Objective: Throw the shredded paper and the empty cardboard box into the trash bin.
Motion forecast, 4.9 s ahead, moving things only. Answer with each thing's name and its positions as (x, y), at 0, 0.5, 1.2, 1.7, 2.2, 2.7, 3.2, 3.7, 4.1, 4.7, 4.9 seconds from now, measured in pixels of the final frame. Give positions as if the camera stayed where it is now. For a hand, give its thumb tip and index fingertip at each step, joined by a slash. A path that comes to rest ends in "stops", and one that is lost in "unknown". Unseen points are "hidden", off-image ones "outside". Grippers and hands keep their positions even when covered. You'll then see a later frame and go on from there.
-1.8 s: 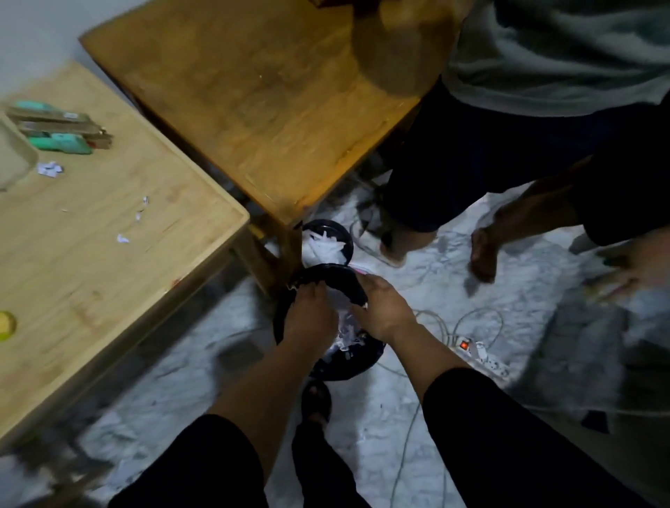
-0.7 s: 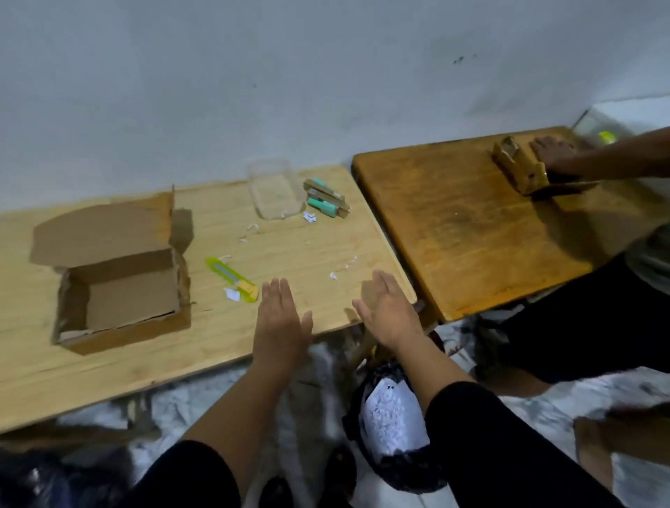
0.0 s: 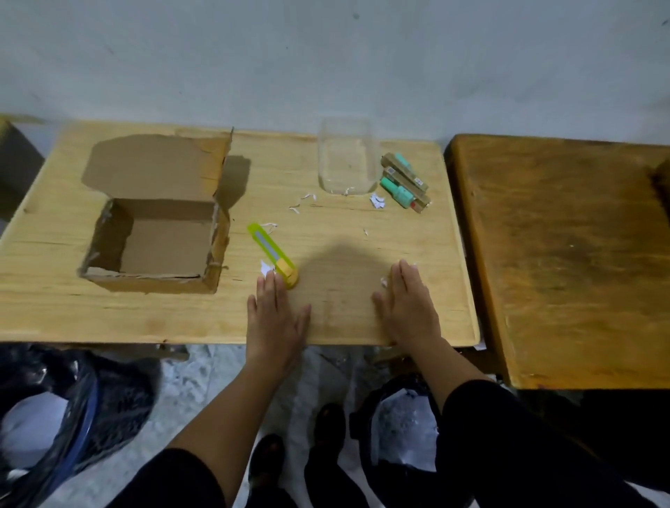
white shredded paper scraps: (325, 230) (322, 293) (329, 287) (338, 283) (340, 281) (340, 261) (343, 267) (338, 254) (362, 285) (374, 302) (381, 315)
yellow-green utility knife: (273, 253) (273, 253) (273, 253) (260, 261) (246, 269) (257, 258) stops
left hand: (306, 305)/(278, 287) (340, 342)/(323, 312) (325, 291)/(316, 270) (292, 235)/(259, 217) (303, 226)/(279, 207) (330, 262)/(322, 248) (335, 284)/(327, 255) (308, 296)/(296, 273) (312, 300)/(302, 278) (336, 312)/(326, 286) (336, 315)/(327, 290)
right hand: (377, 289)/(397, 262) (364, 299)/(375, 273) (332, 285)/(326, 270) (341, 265)/(343, 244) (342, 235)/(350, 218) (338, 253)/(341, 244) (338, 294)/(360, 256) (319, 274)/(318, 253) (355, 303)/(344, 289) (373, 313)/(363, 301) (380, 328)/(372, 317)

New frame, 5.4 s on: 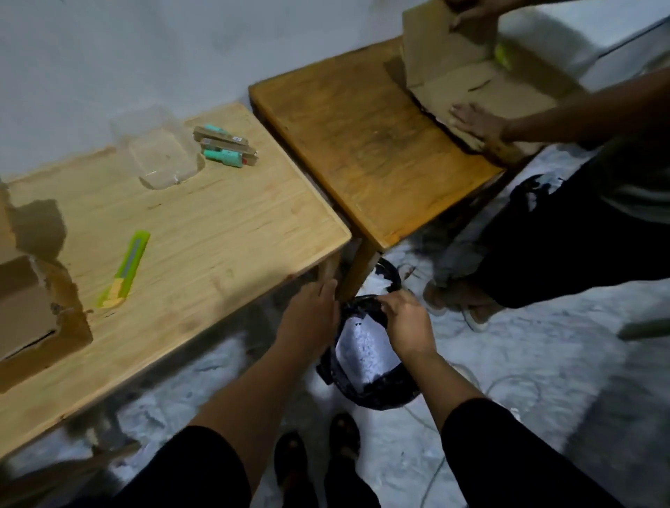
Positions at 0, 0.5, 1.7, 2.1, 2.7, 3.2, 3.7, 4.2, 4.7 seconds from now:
open brown cardboard box: (31, 309) (31, 309) (31, 309) outside outside (358, 173) (426, 287) (398, 331) (398, 331)
left hand: (336, 297)/(334, 284) (417, 302)/(411, 287) (19, 281)/outside outside outside (323, 264)/(272, 166) (421, 318)/(410, 287) (421, 263)/(403, 251) (348, 99)/(325, 56)
right hand: (391, 308)/(378, 300) (441, 308)/(447, 289) (75, 270)/(98, 211) outside/(24, 263) outside (339, 272)/(408, 215) (432, 349)/(482, 311) (442, 270)/(457, 242) (372, 102)/(393, 56)

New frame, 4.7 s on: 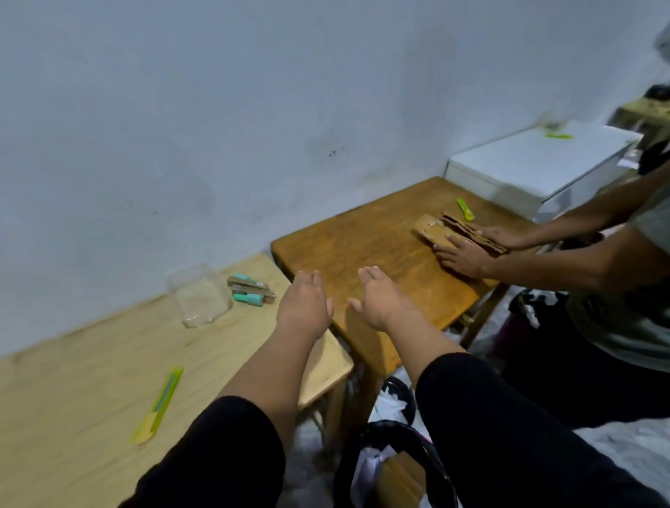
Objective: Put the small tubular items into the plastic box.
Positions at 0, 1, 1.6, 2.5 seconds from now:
bundle of small teal and brown tubes: (250, 290) (250, 290) (244, 279) (188, 289)
left hand: (333, 292)/(317, 265) (208, 313)/(166, 296) (209, 310)/(167, 291) (192, 309)/(167, 296)
right hand: (349, 294)/(363, 261) (241, 301)/(249, 272) (239, 292)/(251, 267) (201, 292)/(202, 285)

